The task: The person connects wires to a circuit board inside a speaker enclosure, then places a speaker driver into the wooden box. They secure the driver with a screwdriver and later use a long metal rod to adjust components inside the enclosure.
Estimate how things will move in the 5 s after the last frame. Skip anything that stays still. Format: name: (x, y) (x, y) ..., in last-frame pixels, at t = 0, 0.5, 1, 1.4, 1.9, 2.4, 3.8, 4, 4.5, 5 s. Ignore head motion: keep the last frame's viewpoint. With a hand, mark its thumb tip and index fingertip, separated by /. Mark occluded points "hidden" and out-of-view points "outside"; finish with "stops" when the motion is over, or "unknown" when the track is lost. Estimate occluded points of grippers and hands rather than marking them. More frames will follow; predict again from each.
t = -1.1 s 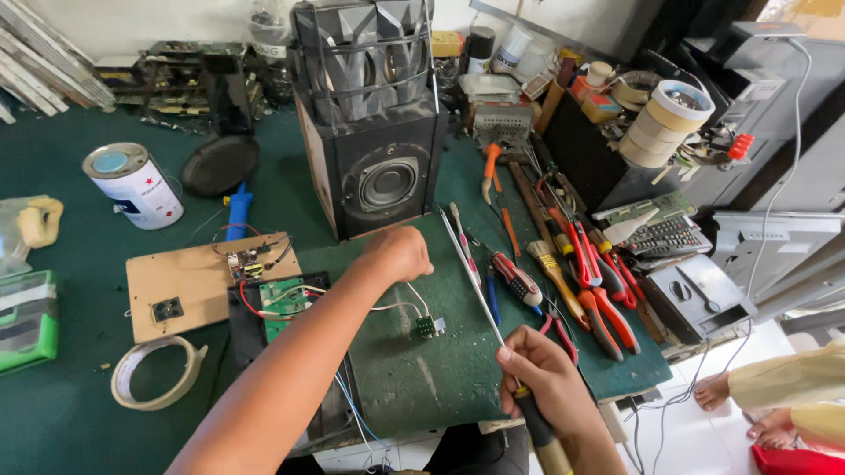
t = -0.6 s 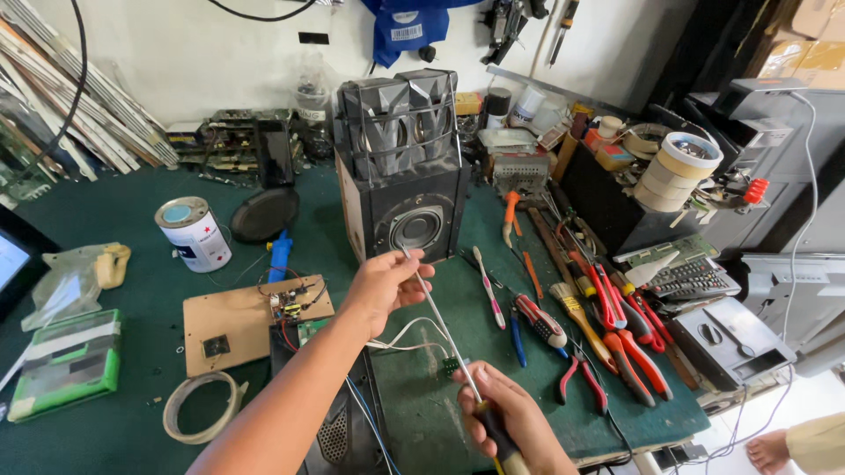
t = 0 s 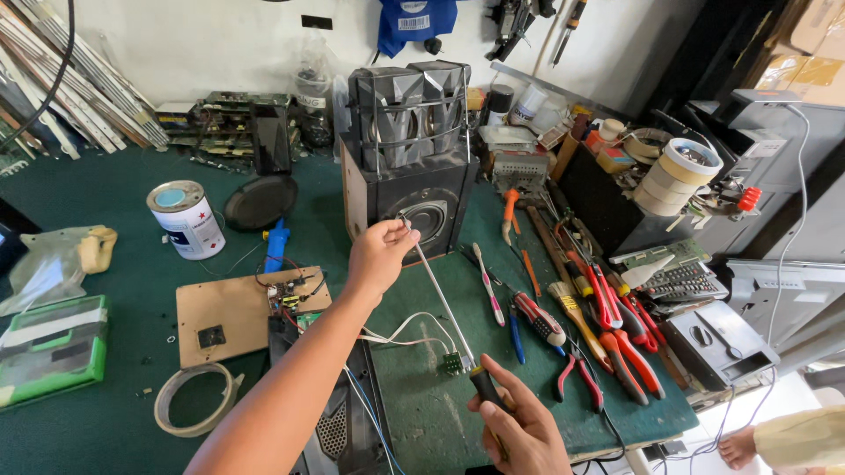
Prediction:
long screwdriver with yellow and black handle: (469, 359) (478, 352) (480, 347) (463, 359) (448, 369) (467, 363) (457, 368) (460, 362) (519, 402) (490, 414)
left hand: (417, 234)/(406, 225) (368, 190)/(367, 205) (351, 141)/(364, 125) (351, 129)/(363, 122) (353, 137)/(365, 128) (355, 138)/(368, 134) (422, 257)/(409, 243) (410, 228)/(418, 239) (437, 243)/(440, 253) (446, 266)/(452, 283)
right hand: (486, 402)/(484, 358) (508, 386)/(488, 348) (518, 386)/(490, 353) (488, 364)/(443, 363) (451, 382)/(428, 372) (476, 359)/(438, 354) (467, 334)/(421, 345) (456, 341)/(450, 354) (512, 373)/(503, 388) (486, 392)/(470, 405)

